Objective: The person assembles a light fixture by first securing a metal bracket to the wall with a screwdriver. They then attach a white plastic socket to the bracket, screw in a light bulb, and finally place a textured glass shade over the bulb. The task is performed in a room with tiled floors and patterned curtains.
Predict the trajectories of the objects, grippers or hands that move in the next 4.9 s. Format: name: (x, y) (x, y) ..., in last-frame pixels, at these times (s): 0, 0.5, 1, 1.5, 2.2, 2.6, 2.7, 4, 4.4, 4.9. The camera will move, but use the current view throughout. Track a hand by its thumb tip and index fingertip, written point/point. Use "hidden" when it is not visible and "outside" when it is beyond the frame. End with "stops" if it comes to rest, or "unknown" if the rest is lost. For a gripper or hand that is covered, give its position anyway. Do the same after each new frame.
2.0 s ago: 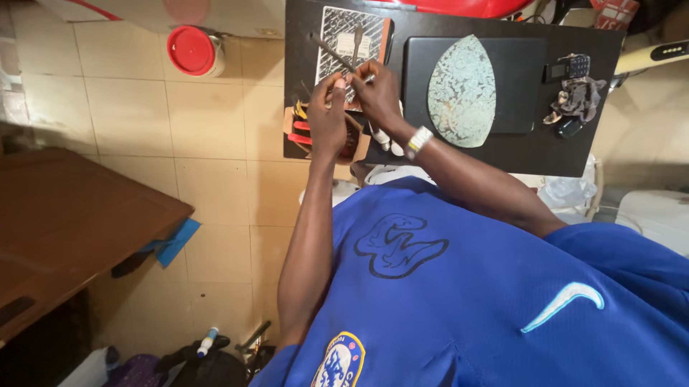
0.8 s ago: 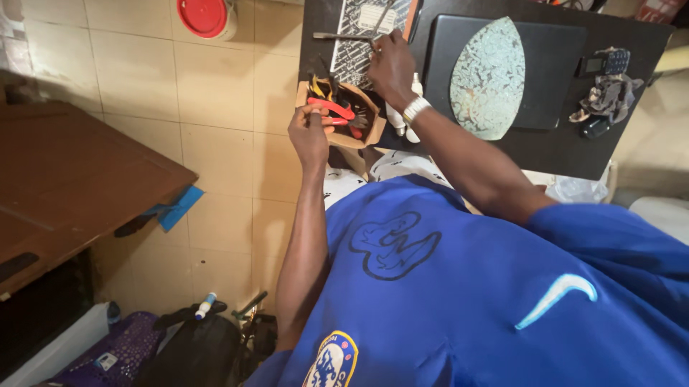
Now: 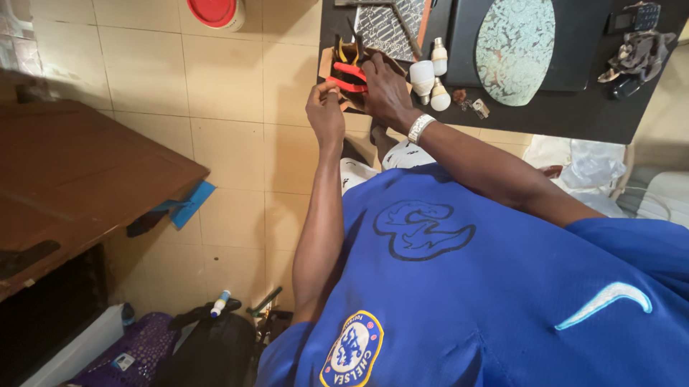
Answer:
red-handled pliers: (349, 77) (382, 26) outside outside outside stops
red-handled screwdriver: (381, 93) (381, 93) hidden hidden (372, 83) hidden hidden hidden (401, 44) (401, 44)
left hand: (333, 89)/(336, 85) (356, 73)/(356, 70) (401, 42)/(395, 26) (394, 53)/(389, 36) (340, 86)/(340, 84) (351, 88)/(351, 83) (353, 83)/(353, 77) (364, 8)/(385, 9) (353, 67)/(354, 57) (333, 80)/(339, 75)
right hand: (355, 94)/(364, 71) (380, 58)/(398, 32) (412, 8)/(419, 4) (405, 7)/outside (371, 88)/(378, 74) (370, 79)/(373, 66) (375, 78)/(376, 66) (398, 22)/(403, 18) (382, 49)/(377, 37) (355, 43)/(361, 35)

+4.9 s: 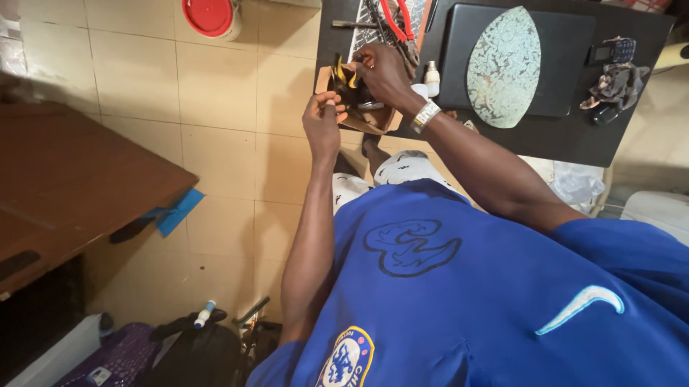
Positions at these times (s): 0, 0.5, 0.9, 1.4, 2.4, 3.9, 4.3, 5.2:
yellow and black pliers: (346, 76) (372, 60) (398, 44) (400, 23) (392, 37) stops
left hand: (330, 100)/(335, 95) (345, 90)/(348, 80) (370, 60)/(368, 53) (376, 39)/(377, 23) (324, 99)/(332, 89) (391, 59)/(398, 48) (386, 53)/(388, 53) (336, 92)/(334, 87)
right hand: (352, 66)/(358, 58) (397, 32)/(391, 33) (429, 33)/(427, 30) (428, 29)/(429, 17) (349, 112)/(352, 93) (446, 43)/(444, 41) (441, 54)/(440, 48) (358, 114)/(356, 96)

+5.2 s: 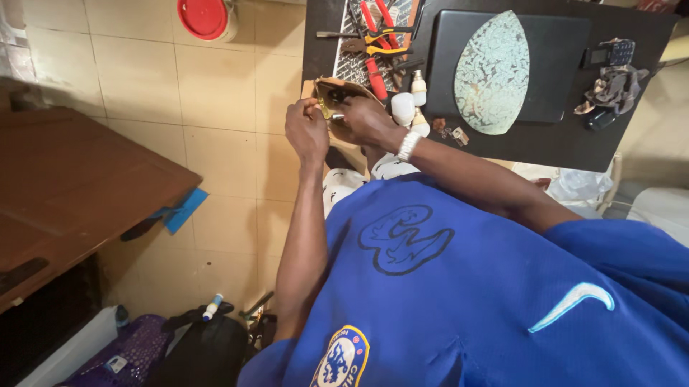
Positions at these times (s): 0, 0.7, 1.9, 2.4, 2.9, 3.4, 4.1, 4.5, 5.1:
silver metal cylinder: (337, 116) hidden hidden (397, 81) (397, 69) (393, 72) (397, 73) stops
clear yellowish tester screwdriver: (323, 105) (323, 105) hidden (325, 92) (346, 113) (337, 108) (354, 95) (350, 103) (345, 197)
left hand: (315, 109)/(314, 103) (312, 120)/(316, 112) (331, 100)/(330, 98) (332, 100)/(329, 95) (338, 101)/(336, 104) (332, 97)/(333, 99) (345, 94)/(343, 89) (333, 101)/(337, 104) (329, 208)/(327, 201)
right hand: (340, 127)/(337, 110) (342, 120)/(341, 115) (357, 103)/(364, 85) (400, 78)/(399, 62) (409, 60)/(408, 62) (401, 68)/(405, 71) (372, 81)/(374, 74) (367, 98)/(360, 103) (350, 178)/(349, 177)

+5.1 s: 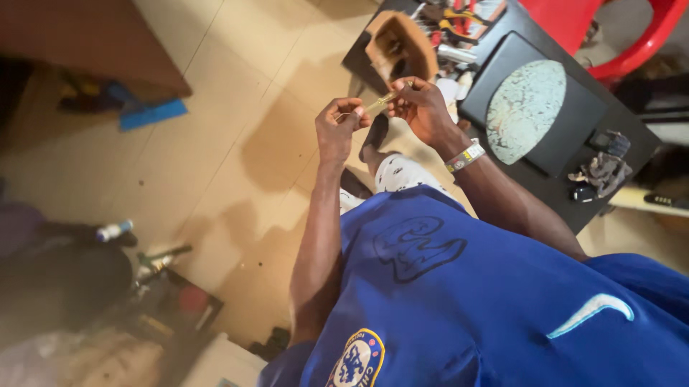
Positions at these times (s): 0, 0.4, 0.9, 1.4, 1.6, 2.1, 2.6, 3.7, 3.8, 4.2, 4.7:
clear yellowish tester screwdriver: (382, 102) (325, 138) (262, 213) (201, 345) outside outside outside hidden hidden hidden hidden
left hand: (359, 108)/(359, 101) (300, 169)/(298, 160) (264, 240)/(268, 237) (214, 370)/(220, 359) outside outside outside unknown
right hand: (400, 83)/(397, 86) (333, 112)/(324, 123) (256, 211)/(250, 204) (184, 348)/(184, 331) outside outside outside unknown

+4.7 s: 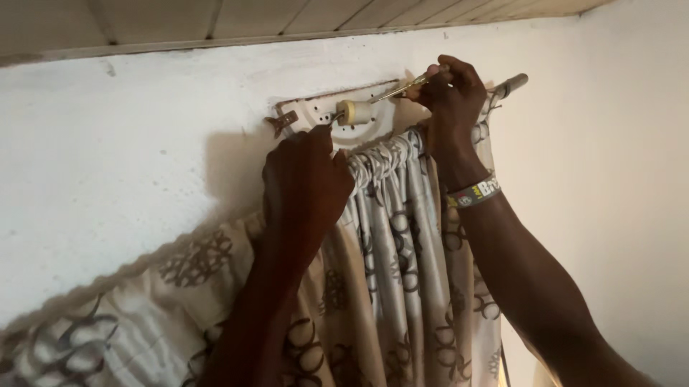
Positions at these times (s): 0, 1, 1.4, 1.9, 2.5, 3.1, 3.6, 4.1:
clear yellowish tester screwdriver: (413, 84) (399, 92) (398, 93) (400, 95) stops
left hand: (341, 155)/(326, 144) (360, 125)/(354, 103) stops
right hand: (435, 69)/(440, 58) (425, 78)/(420, 73) (419, 83)/(411, 82) (421, 85)/(413, 87) (429, 87)/(419, 83) (426, 86)/(416, 87) (432, 89)/(422, 85) (430, 93)/(418, 87)

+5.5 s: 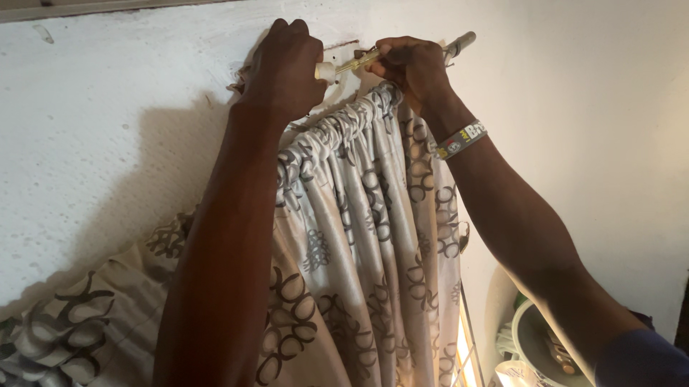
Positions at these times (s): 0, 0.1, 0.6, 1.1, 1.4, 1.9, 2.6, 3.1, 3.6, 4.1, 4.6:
clear yellowish tester screwdriver: (363, 59) (363, 59) (362, 59) (362, 60) (362, 59) (364, 60) (469, 137) (489, 290) outside outside hidden
left hand: (321, 85)/(316, 65) (321, 84)/(315, 64) (321, 84)/(314, 63) (321, 85)/(315, 64) (318, 85)/(314, 64) (318, 86)/(315, 65) (431, 144)/(424, 125) (488, 302)/(484, 293) outside outside unknown
right hand: (392, 51)/(381, 54) (390, 52)/(381, 56) (392, 50)/(379, 56) (388, 50)/(376, 53) (388, 51)/(376, 51) (391, 54)/(378, 48) (479, 112)/(473, 113) (494, 280)/(488, 275) outside outside unknown

